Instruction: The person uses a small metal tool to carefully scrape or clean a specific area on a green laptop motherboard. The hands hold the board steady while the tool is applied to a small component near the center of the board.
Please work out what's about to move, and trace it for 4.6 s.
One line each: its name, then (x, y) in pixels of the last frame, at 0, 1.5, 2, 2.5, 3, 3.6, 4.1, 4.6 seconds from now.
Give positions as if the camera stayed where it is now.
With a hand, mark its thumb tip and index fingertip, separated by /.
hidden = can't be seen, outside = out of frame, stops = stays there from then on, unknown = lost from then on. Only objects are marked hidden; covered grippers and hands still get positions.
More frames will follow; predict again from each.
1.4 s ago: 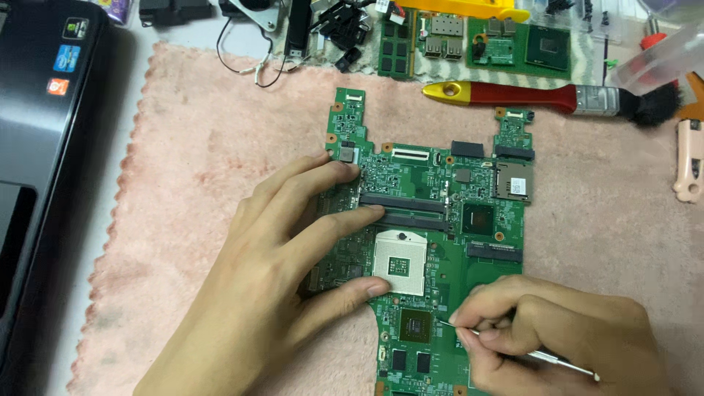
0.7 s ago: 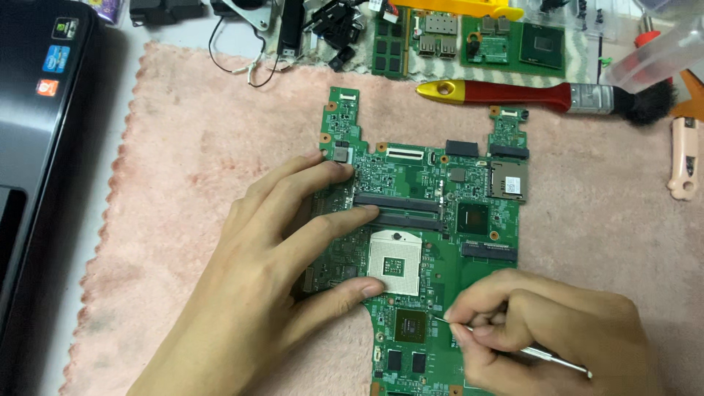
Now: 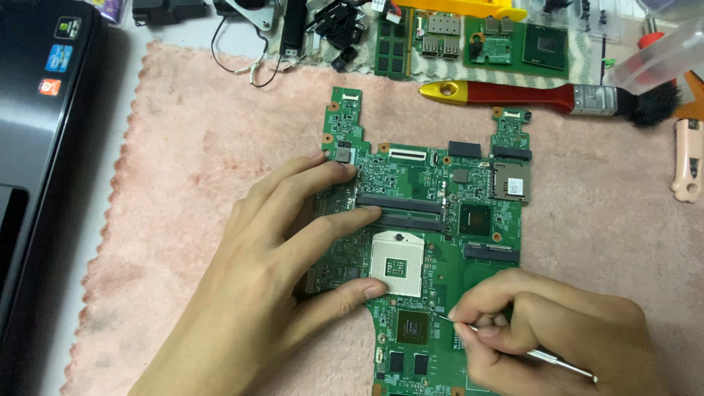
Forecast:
small silver precision screwdriver: (518, 349) (524, 354) (522, 354) (515, 356) (521, 355) (529, 355) (531, 354) (618, 327)
right hand: (462, 324)/(500, 366) (468, 329)/(528, 372) (470, 326)/(526, 369) (471, 334)/(500, 364) (476, 333)/(511, 370) (493, 329)/(496, 356) (481, 332)/(519, 372) (534, 322)/(558, 338)

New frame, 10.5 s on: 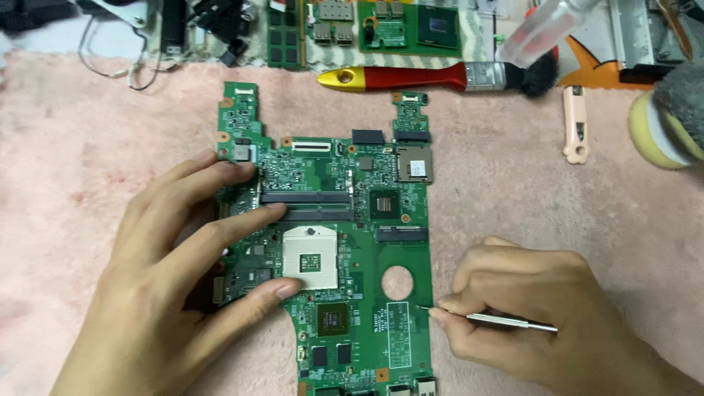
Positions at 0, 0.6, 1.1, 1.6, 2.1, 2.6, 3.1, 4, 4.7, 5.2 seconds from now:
small silver precision screwdriver: (491, 319) (465, 313) (444, 285) (442, 255) (431, 282) (431, 248) (426, 281) (434, 310) (458, 323) (458, 321)
green laptop motherboard: (333, 247) (315, 246) (308, 246) (315, 245) (337, 244) (314, 231) (307, 238) (331, 249) (342, 256) (342, 255)
left hand: (290, 290)/(276, 209) (280, 289)/(265, 208) (277, 288)/(260, 210) (283, 290)/(263, 210) (295, 285)/(277, 203) (249, 242)/(269, 202) (259, 228)/(242, 229) (279, 302)/(274, 248) (315, 330)/(316, 222) (314, 329)/(322, 214)
right hand: (436, 318)/(455, 334) (409, 316)/(394, 310) (392, 289)/(374, 279) (417, 276)/(412, 273) (384, 287)/(400, 284) (400, 267)/(377, 278) (390, 280)/(389, 281) (377, 312)/(413, 313) (405, 316)/(434, 333) (408, 314)/(431, 330)

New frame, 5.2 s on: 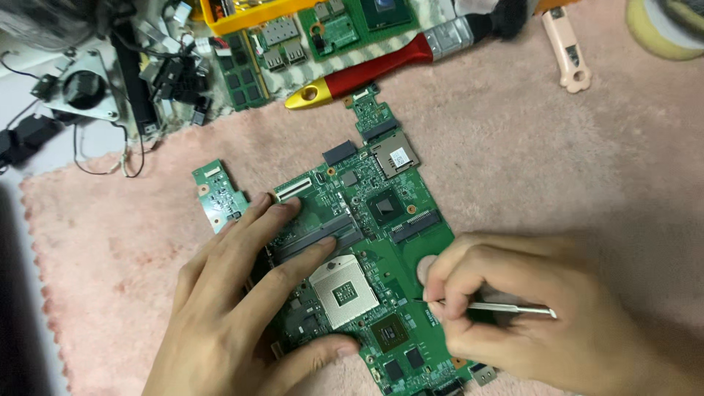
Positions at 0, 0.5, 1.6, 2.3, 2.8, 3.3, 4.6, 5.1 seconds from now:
small silver precision screwdriver: (486, 306) (491, 310) (485, 319) (486, 312) (489, 319) (488, 314) (495, 267) (485, 280)
right hand: (437, 309)/(460, 322) (435, 303)/(463, 325) (422, 295)/(454, 325) (425, 291)/(455, 318) (428, 292)/(456, 322) (428, 294)/(453, 319) (498, 262)/(471, 283) (460, 291)/(446, 305)

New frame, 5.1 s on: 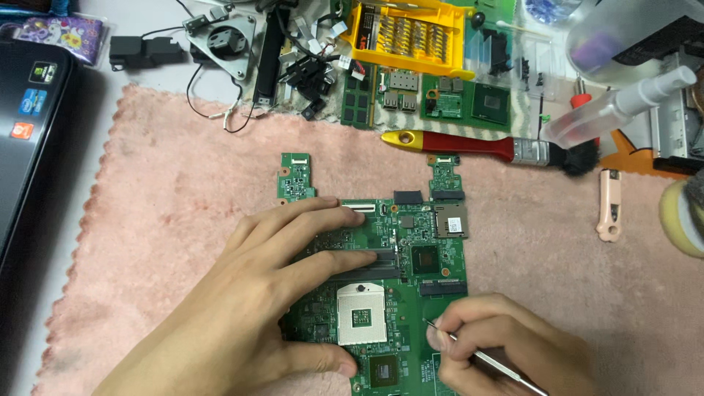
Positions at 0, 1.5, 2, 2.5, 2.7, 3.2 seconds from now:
right hand: (458, 359)/(447, 366) (439, 334)/(457, 359) (445, 337)/(447, 365) (442, 334)/(455, 369) (439, 328)/(456, 364) (434, 326)/(456, 356)

